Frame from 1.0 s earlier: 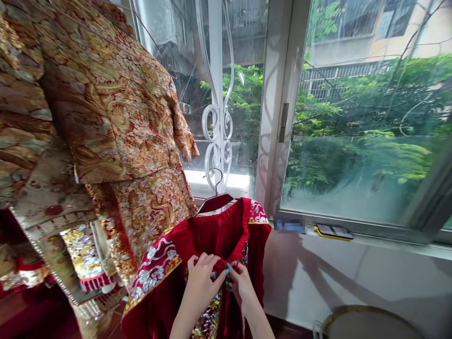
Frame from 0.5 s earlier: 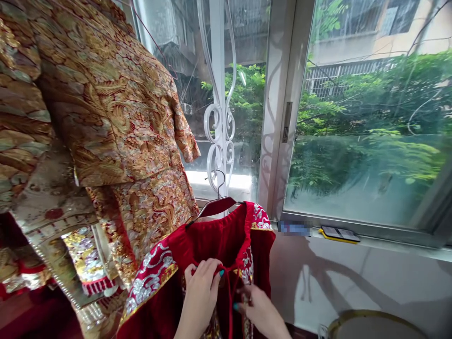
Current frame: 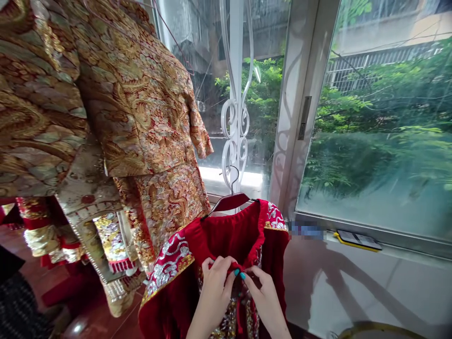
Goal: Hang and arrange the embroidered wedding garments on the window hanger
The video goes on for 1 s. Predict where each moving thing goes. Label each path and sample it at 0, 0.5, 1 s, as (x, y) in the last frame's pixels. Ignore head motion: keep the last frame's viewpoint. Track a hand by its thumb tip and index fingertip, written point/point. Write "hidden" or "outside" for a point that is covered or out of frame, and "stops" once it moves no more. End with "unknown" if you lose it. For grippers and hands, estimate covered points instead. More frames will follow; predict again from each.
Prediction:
left hand: (233, 268)/(238, 271) (227, 271)/(235, 273) (203, 223)/(188, 211)
right hand: (240, 271)/(239, 278) (240, 307)/(250, 315) (272, 209)/(272, 196)

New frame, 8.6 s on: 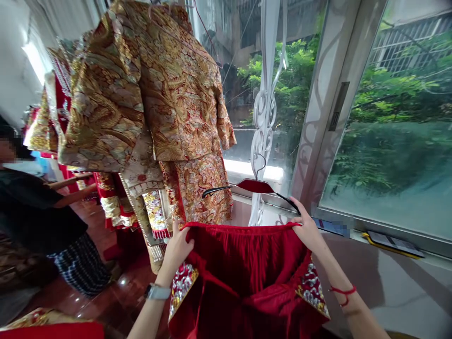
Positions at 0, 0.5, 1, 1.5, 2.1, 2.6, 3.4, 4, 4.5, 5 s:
red embroidered skirt: (244, 281) (242, 263) (255, 267) (257, 272) (256, 277) (266, 264) (269, 262) (245, 260) (247, 254) (264, 253)
red and metal clothes hanger: (255, 186) (259, 190) (254, 189) (258, 188) (266, 189) (258, 188) (259, 188) (257, 186) stops
left hand: (190, 239)/(192, 233) (185, 211)/(192, 204) (221, 201)/(225, 197) (229, 198)/(233, 194) (238, 206)/(244, 200) (230, 202)/(235, 194) (230, 205)/(238, 197) (229, 204)/(234, 195) (223, 202)/(231, 193) (226, 201)/(233, 191)
right hand: (294, 226)/(291, 199) (294, 213)/(290, 196) (286, 222)/(286, 202) (292, 221)/(293, 197) (321, 275)/(312, 269) (337, 220)/(325, 220) (334, 157)/(317, 156) (305, 207)/(302, 198) (312, 213)/(309, 210) (303, 188)/(298, 191)

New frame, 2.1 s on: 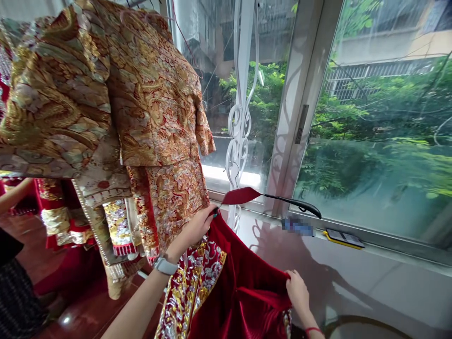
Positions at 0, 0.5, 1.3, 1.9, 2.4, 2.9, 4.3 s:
red embroidered skirt: (230, 287) (240, 272) (239, 268) (218, 269) (220, 263) (238, 260) (228, 266)
red and metal clothes hanger: (240, 196) (234, 195) (234, 195) stops
left hand: (213, 214)/(220, 208) (205, 210)/(211, 202) (204, 213)/(213, 204) (203, 212)/(210, 203) (198, 210)/(207, 201) (201, 209)/(209, 199) (206, 247)/(213, 229)
right hand: (290, 277)/(283, 272) (301, 223)/(293, 224) (294, 168)/(281, 166) (274, 212)/(273, 204) (281, 217)/(278, 215) (274, 194)/(269, 198) (260, 214)/(257, 201)

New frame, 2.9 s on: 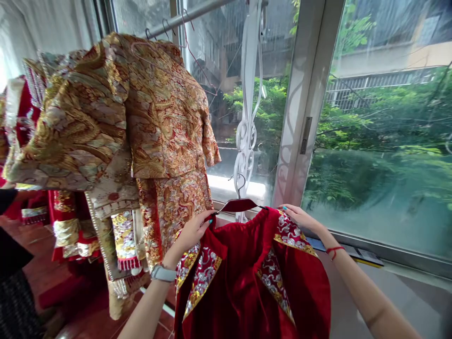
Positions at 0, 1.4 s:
red embroidered skirt: (247, 278) (237, 285)
left hand: (209, 221)/(216, 211) (213, 263)/(221, 243)
right hand: (282, 206)/(278, 209) (269, 227)/(266, 213)

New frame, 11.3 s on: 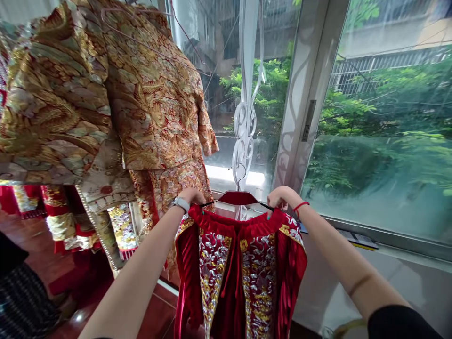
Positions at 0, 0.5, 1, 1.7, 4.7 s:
red embroidered skirt: (239, 273) (238, 262) (234, 266) (233, 272) (234, 280)
left hand: (210, 189)/(206, 191) (206, 182)/(207, 183) (201, 208)/(203, 202) (235, 256)/(236, 253) unknown
right hand: (260, 208)/(268, 206) (281, 187)/(273, 185) (279, 215)/(273, 203) (239, 245)/(241, 244) (220, 217)/(222, 220)

